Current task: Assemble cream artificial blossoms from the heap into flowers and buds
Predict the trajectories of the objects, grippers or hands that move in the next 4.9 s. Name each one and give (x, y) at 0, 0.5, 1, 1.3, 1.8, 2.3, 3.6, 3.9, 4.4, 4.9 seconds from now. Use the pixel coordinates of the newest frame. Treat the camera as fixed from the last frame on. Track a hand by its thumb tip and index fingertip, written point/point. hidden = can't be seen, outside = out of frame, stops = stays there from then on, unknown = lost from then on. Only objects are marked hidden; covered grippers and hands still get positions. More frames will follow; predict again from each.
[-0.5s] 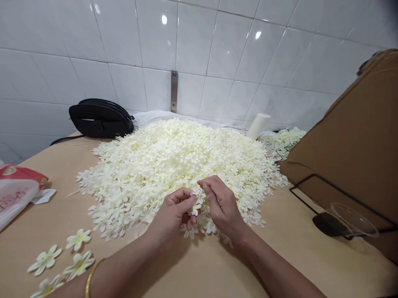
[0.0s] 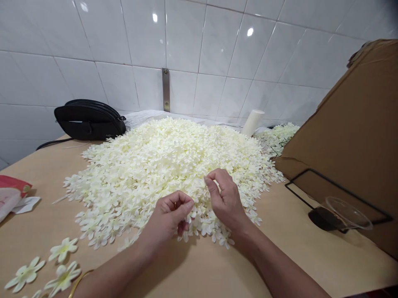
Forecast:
cream fabric blossom: (192, 211) (193, 211) (172, 181) (183, 190) (186, 202) (190, 198) (188, 196) stops
left hand: (198, 203)/(192, 210) (196, 200)/(197, 205) (173, 180)/(170, 173) (182, 192)/(182, 181) (187, 192)/(186, 189) (190, 196)/(187, 187) (188, 198)/(187, 187) (189, 198)/(188, 187) (191, 198)/(192, 196) (186, 190)/(182, 201)
right hand: (208, 180)/(209, 190) (208, 180)/(203, 181) (196, 191)/(186, 183) (195, 190)/(188, 184) (192, 193)/(184, 196) (198, 188)/(192, 182) (196, 190)/(190, 191) (197, 192)/(195, 198) (198, 193)/(194, 201) (200, 188)/(192, 188)

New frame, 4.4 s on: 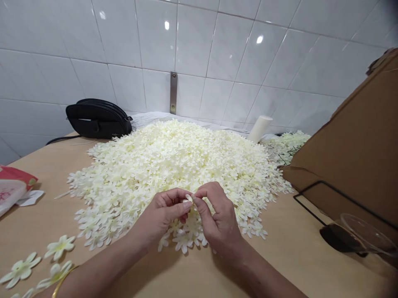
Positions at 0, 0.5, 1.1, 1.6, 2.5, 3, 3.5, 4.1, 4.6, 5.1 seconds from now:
left hand: (193, 204)/(194, 202) (188, 195)/(183, 206) (188, 194)/(185, 210) (190, 199)/(188, 201) (190, 196)/(181, 214) (190, 198)/(184, 213) (191, 197)/(184, 212) (190, 194)/(179, 212) (191, 200)/(188, 209) (192, 201)/(185, 211)
right hand: (200, 199)/(196, 208) (202, 194)/(194, 193) (195, 196)/(195, 207) (198, 196)/(197, 204) (196, 194)/(193, 207) (201, 191)/(198, 197) (210, 184)/(212, 194) (212, 185)/(208, 188) (193, 200)/(191, 208) (194, 199)/(194, 206)

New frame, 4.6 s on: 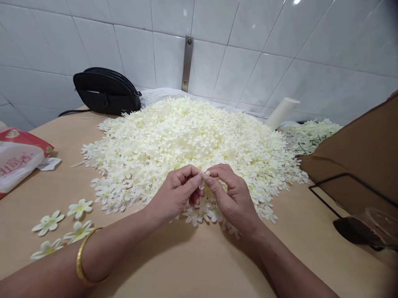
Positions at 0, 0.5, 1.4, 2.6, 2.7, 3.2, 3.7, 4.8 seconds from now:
right hand: (208, 178)/(205, 185) (210, 177)/(208, 184) (211, 178)/(208, 181) (208, 178)/(207, 182) (210, 178)/(207, 182) (209, 178)/(216, 188) (213, 173)/(212, 187) (212, 173)/(210, 180)

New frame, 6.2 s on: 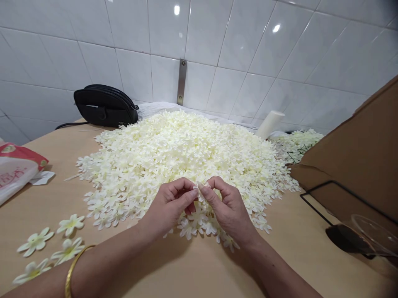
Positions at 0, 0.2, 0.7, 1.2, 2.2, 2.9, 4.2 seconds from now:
left hand: (199, 190)/(199, 197) (198, 189)/(197, 200) (188, 178)/(187, 190) (184, 177)/(185, 186) (177, 174)/(175, 181) (196, 194)/(197, 200) (190, 185)/(193, 191)
right hand: (203, 186)/(210, 200) (204, 185)/(211, 201) (217, 174)/(220, 192) (217, 175)/(221, 193) (218, 175)/(221, 189) (205, 185)/(200, 193) (209, 181)/(206, 190)

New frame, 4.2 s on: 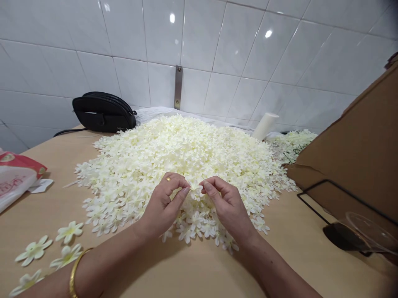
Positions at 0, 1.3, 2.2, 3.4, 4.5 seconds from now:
cream fabric blossom: (196, 190) (196, 190) (209, 188) (211, 174) hidden
left hand: (187, 189)/(190, 194) (185, 194)/(197, 196) (211, 177)/(210, 191) (206, 172)/(201, 177) (122, 271)/(128, 266)
right hand: (205, 184)/(203, 193) (209, 187)/(202, 189) (223, 174)/(211, 180) (219, 176)/(217, 181) (199, 226)/(189, 227)

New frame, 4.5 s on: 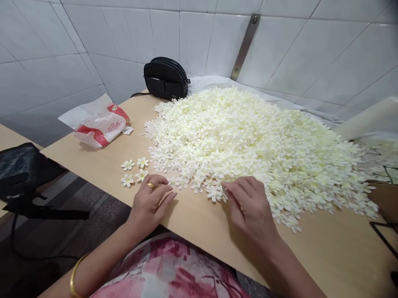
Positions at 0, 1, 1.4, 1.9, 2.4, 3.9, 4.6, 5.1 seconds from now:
cream fabric blossom: hidden hidden hidden hidden hidden (208, 191) (207, 196) (210, 167)
left hand: (171, 193)/(174, 193) (192, 186)/(198, 188) (203, 193)/(206, 194) outside unknown
right hand: (230, 191)/(221, 188) (249, 203)/(240, 199) (260, 224)/(250, 221) (243, 216)/(235, 209) (250, 214)/(240, 213) (217, 201)/(212, 198) (221, 200)/(218, 199) (234, 188)/(228, 188)

